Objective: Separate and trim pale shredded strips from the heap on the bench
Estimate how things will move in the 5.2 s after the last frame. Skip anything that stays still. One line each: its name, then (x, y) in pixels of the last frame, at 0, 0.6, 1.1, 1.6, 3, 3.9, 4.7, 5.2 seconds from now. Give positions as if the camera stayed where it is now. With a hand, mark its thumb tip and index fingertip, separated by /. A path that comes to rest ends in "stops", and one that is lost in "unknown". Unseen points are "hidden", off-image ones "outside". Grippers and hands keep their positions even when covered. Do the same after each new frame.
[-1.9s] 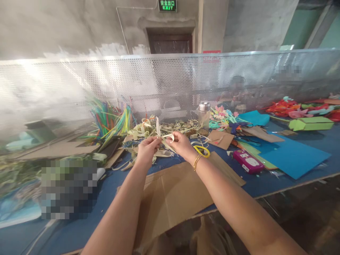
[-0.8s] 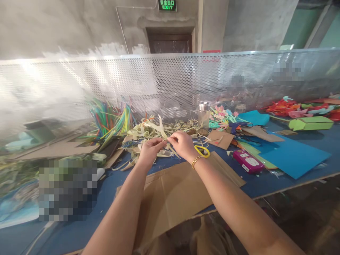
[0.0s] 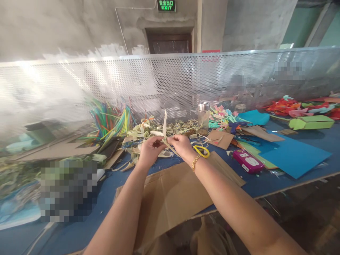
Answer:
left hand: (167, 147)/(165, 140) (166, 142)/(168, 143) (167, 142)/(168, 144) (168, 141)/(165, 147) (162, 141)/(159, 147) (165, 144)/(162, 149) (166, 144)/(159, 143) (168, 144)/(164, 142)

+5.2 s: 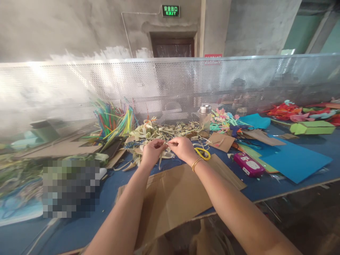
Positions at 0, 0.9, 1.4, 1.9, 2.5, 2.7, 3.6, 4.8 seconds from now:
pale split leaf strip: (166, 144) (168, 144) (168, 144) (177, 157) (180, 161) (173, 148) (164, 141) (165, 143)
left hand: (170, 146)/(165, 143) (171, 146)/(165, 145) (172, 148)/(170, 147) (178, 162)/(178, 161) (182, 166)/(181, 165) (177, 153)/(175, 152) (165, 139)/(168, 144) (167, 141)/(164, 141)
right hand: (169, 145)/(167, 145) (170, 144)/(168, 143) (169, 142)/(169, 143) (171, 139)/(173, 141) (174, 136)/(175, 138) (173, 135)/(173, 140) (175, 137)/(176, 134) (168, 147)/(171, 151)

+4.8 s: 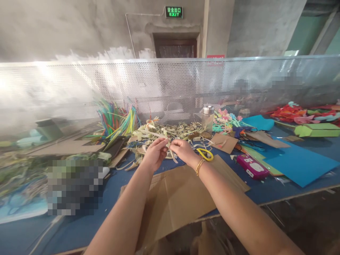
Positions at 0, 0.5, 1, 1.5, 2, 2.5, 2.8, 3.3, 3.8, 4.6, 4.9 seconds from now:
right hand: (171, 147)/(173, 151) (168, 147)/(169, 150) (164, 151)/(168, 153) (169, 147)/(168, 142) (171, 143)/(171, 146) (174, 143)/(175, 145) (175, 141)/(175, 144) (170, 141)/(172, 145) (174, 138)/(176, 139) (169, 148)/(171, 152) (169, 145)/(172, 147)

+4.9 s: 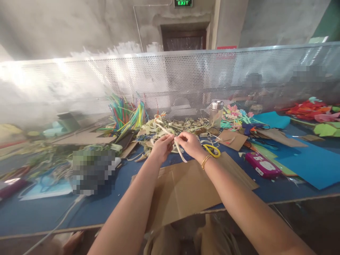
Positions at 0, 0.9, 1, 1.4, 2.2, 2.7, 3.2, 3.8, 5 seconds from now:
left hand: (175, 135)/(173, 139) (180, 137)/(176, 141) (180, 137)/(175, 141) (178, 137)/(173, 142) (181, 140)/(179, 141) (181, 140)/(179, 141) (180, 139)/(179, 139) (178, 138)/(177, 136) (180, 137)/(179, 139)
right hand: (176, 139)/(178, 142) (178, 139)/(180, 139) (178, 140)/(180, 140) (180, 141)/(183, 142) (179, 138)/(181, 138) (180, 138)/(179, 138) (181, 136)/(181, 136) (180, 134)/(183, 136) (180, 133)/(179, 136)

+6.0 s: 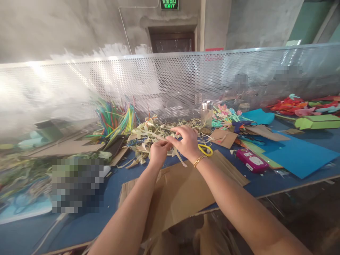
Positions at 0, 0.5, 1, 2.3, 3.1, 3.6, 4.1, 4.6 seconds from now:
right hand: (169, 138)/(172, 133) (162, 146)/(162, 150) (166, 139)/(165, 138) (176, 137)/(176, 142) (173, 145)/(175, 148) (174, 141)/(176, 145) (172, 141)/(172, 140) (173, 141)/(173, 142)

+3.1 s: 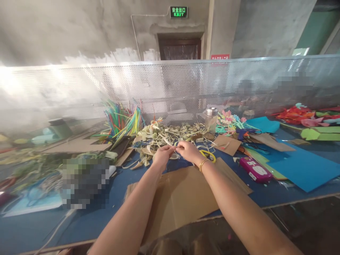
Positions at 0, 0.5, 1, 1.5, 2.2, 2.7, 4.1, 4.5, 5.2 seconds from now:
right hand: (177, 149)/(179, 153) (178, 145)/(180, 150) (176, 146)/(176, 144) (177, 145)/(177, 146) (179, 146)/(178, 146) (177, 147)/(177, 148) (179, 146)/(178, 148) (180, 145)/(179, 146) (181, 143)/(176, 139)

